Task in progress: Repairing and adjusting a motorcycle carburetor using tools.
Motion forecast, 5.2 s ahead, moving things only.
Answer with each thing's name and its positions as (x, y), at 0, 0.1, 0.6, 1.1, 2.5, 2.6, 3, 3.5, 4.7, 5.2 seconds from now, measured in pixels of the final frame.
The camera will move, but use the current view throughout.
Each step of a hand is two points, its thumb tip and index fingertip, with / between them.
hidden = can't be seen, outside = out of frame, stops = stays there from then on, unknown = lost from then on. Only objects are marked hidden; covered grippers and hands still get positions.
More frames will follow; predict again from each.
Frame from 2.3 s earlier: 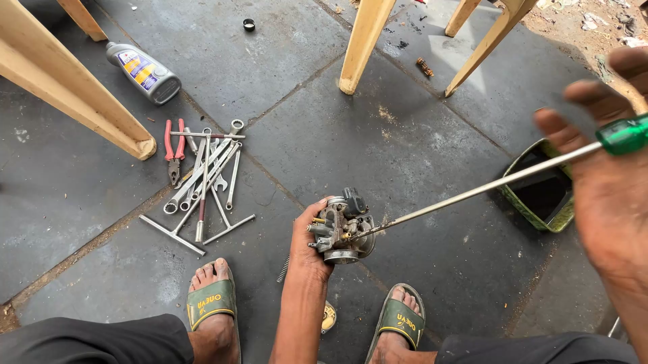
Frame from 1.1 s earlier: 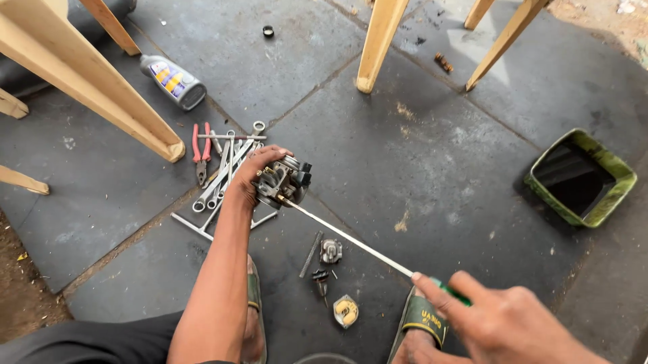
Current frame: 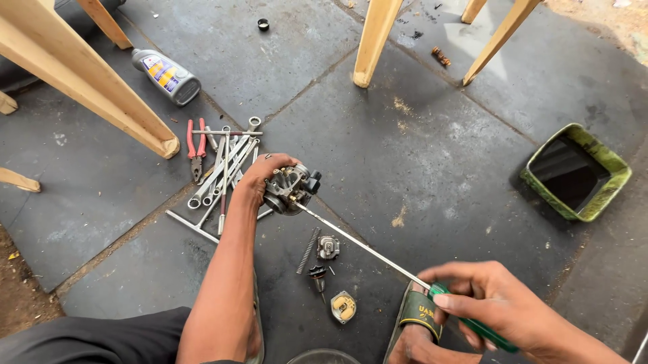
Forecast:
metal motorcycle carburetor: (291, 188) (290, 189) (291, 188) (292, 185) (302, 188) (303, 188) (298, 187) (296, 193) (310, 162) (330, 156)
long green-handled screwdriver: (400, 270) (403, 259) (399, 256) (399, 261) (422, 242) (422, 244) (420, 248) (398, 264) (407, 207) (450, 191)
left hand: (289, 162)/(298, 164) (288, 162)/(297, 165) (289, 163)/(298, 164) (291, 161)/(298, 162) (291, 153)/(300, 174) (296, 155)/(302, 174) (295, 156)/(295, 170) (296, 164)/(299, 172) (284, 134)/(310, 143) (289, 144)/(330, 146)
right hand: (439, 299)/(420, 279) (437, 292)/(430, 253) (460, 312)/(431, 266) (452, 279)/(433, 275) (489, 288)/(461, 258) (482, 293)/(462, 268) (478, 293)/(459, 266) (464, 313)/(437, 285) (454, 251)/(450, 222) (497, 229)/(504, 206)

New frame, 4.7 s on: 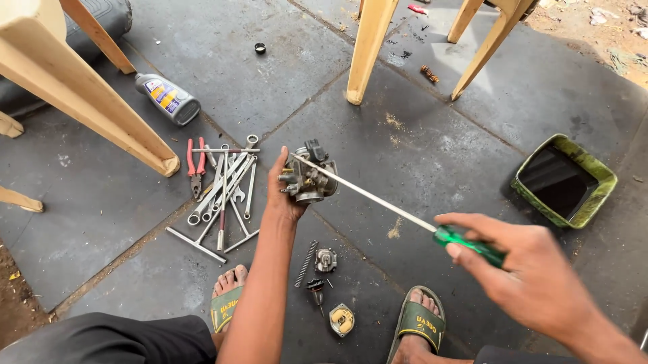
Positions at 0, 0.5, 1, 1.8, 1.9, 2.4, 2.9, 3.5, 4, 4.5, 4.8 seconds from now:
metal motorcycle carburetor: (309, 174) (327, 168) (331, 176) (321, 177) (322, 180) (323, 180) (317, 188) (305, 192) (306, 185) (306, 189) (309, 192)
long green-handled screwdriver: (400, 212) (441, 194) (422, 208) (468, 229) (468, 227) (459, 228) (431, 232) (405, 258) (407, 257) (405, 265) (403, 268)
left hand: (283, 148)/(308, 155) (288, 157)/(327, 158) (295, 158)/(337, 152) (304, 158)/(308, 152) (307, 164)/(306, 154) (310, 165)/(308, 153) (308, 172)/(310, 167) (300, 176)/(292, 163) (300, 171)/(298, 155) (304, 176)/(297, 159) (309, 179)/(299, 162)
right hand: (446, 253)/(441, 225) (484, 230)/(490, 209) (470, 256)/(467, 229) (520, 262)/(520, 248) (518, 259)/(519, 246) (514, 263)/(509, 249) (490, 280)/(480, 238) (452, 300)/(476, 305) (449, 289)/(461, 297) (447, 305)/(472, 310) (443, 309)/(466, 318)

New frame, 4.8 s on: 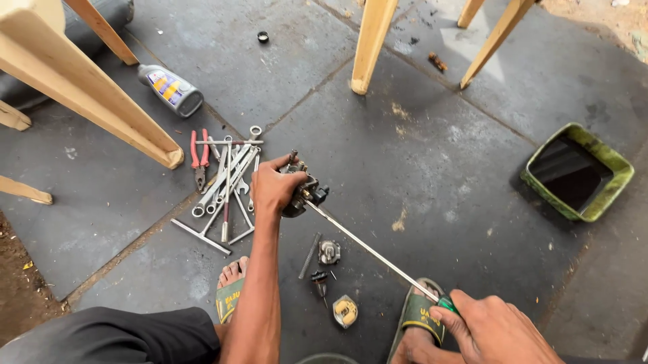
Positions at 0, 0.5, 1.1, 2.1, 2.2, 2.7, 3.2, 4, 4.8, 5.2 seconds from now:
metal motorcycle carburetor: (303, 190) (293, 178) (309, 175) (323, 180) (324, 180) (349, 176) (377, 181) (372, 181) (375, 187) (374, 187)
long green-handled screwdriver: (397, 270) (382, 256) (360, 257) (348, 273) stops
left hand: (302, 176)/(293, 159) (276, 164)/(277, 149) (292, 165)/(299, 141) (306, 168)/(313, 144) (306, 168)/(312, 145) (346, 172)/(331, 141) (348, 159)/(357, 140) (327, 159)/(356, 158) (343, 170)/(366, 169) (341, 166)/(364, 168)
right hand: (438, 311)/(462, 320) (422, 291)/(434, 306) (378, 287)/(386, 288) (344, 233)/(342, 234) (349, 214)/(346, 215) (375, 181)/(376, 168) (406, 175)/(403, 173) (414, 158)/(400, 159) (418, 167)/(407, 166) (420, 164)/(408, 165)

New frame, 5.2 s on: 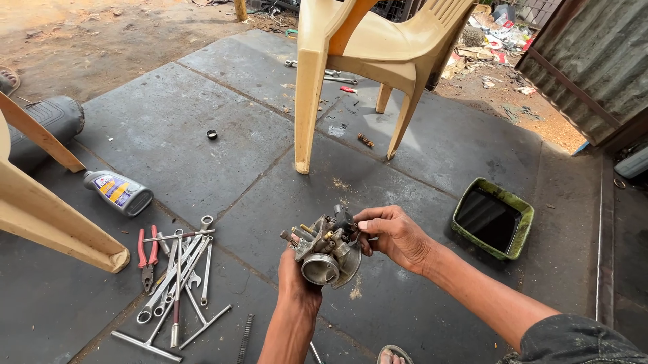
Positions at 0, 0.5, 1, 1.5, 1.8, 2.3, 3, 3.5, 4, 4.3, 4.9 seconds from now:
metal motorcycle carburetor: (326, 251) (322, 248) (309, 248) (307, 245) (303, 247) (302, 247) (298, 250) stops
left hand: (293, 235)/(315, 234) (292, 235)/(315, 233) (292, 241)/(301, 238) (268, 231)/(289, 228) (266, 234)/(288, 228) (272, 240)/(287, 232) (265, 239)/(287, 232) (266, 231)/(292, 229) (267, 226)/(292, 228) (264, 239)/(286, 229) (269, 241)/(282, 230)
right hand: (362, 224)/(352, 226) (359, 223)/(351, 225) (343, 219)/(338, 224) (338, 218)/(331, 225) (337, 219)/(329, 225) (338, 219)/(331, 226) (336, 224)/(329, 230) (334, 232)/(328, 231) (333, 234)/(327, 233) (333, 227)/(327, 230) (336, 225)/(327, 230)

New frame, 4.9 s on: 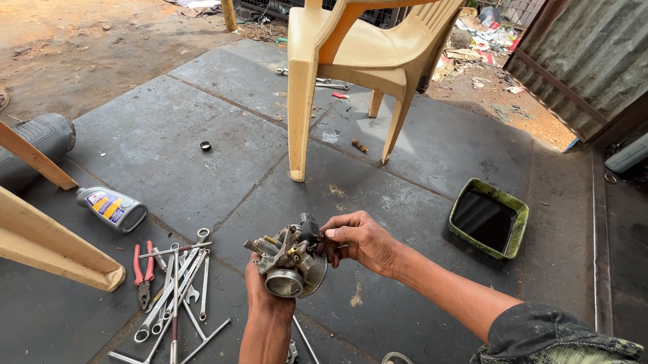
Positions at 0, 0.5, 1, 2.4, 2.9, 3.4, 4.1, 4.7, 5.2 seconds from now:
metal motorcycle carburetor: (291, 259) (291, 257) (308, 243) (329, 224) (316, 228) (315, 288) (268, 270) (261, 278) (271, 278)
long green-handled screwdriver: (309, 345) (309, 345) (309, 345) (309, 345) (309, 345) (309, 345) (309, 345) (312, 321) (408, 264)
left hand: (262, 252)/(275, 239) (263, 250)/(277, 238) (265, 235)/(289, 238) (308, 235)/(298, 232) (291, 236)/(258, 216) (299, 260)/(308, 254) (241, 264)/(258, 249) (237, 265)/(249, 252) (241, 260)/(258, 257)
right hand: (328, 233)/(320, 238) (328, 237)/(319, 237) (324, 291)/(317, 221) (350, 243)/(330, 224) (341, 226)/(327, 224) (285, 285)/(314, 251) (329, 304)/(342, 305) (336, 327)/(344, 319) (474, 175)/(472, 188)

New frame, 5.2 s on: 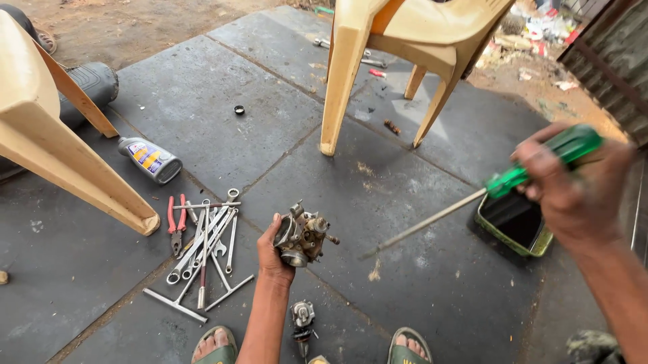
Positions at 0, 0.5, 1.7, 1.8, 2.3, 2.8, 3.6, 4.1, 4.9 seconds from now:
metal motorcycle carburetor: (303, 236) (318, 233) (342, 242) (349, 248) (355, 239) (359, 241) (357, 245) stops
long green-handled screwdriver: (471, 199) (477, 180) (486, 165) (486, 173) (487, 122) (461, 114) (496, 108) (487, 114) (492, 124)
left hand: (277, 215)/(292, 216) (289, 211)/(310, 211) (314, 225)/(328, 222) (324, 231)/(337, 226) (329, 220)/(346, 218) (332, 221)/(350, 220) (333, 223)/(351, 225) stops
right hand: (527, 142)/(520, 158) (542, 137)/(530, 154) (585, 100)/(594, 106) (594, 108)/(590, 153) (404, 180)/(399, 174) (410, 182)/(401, 160) (471, 118)/(471, 107) (458, 133)/(464, 124) (501, 114)/(501, 70)

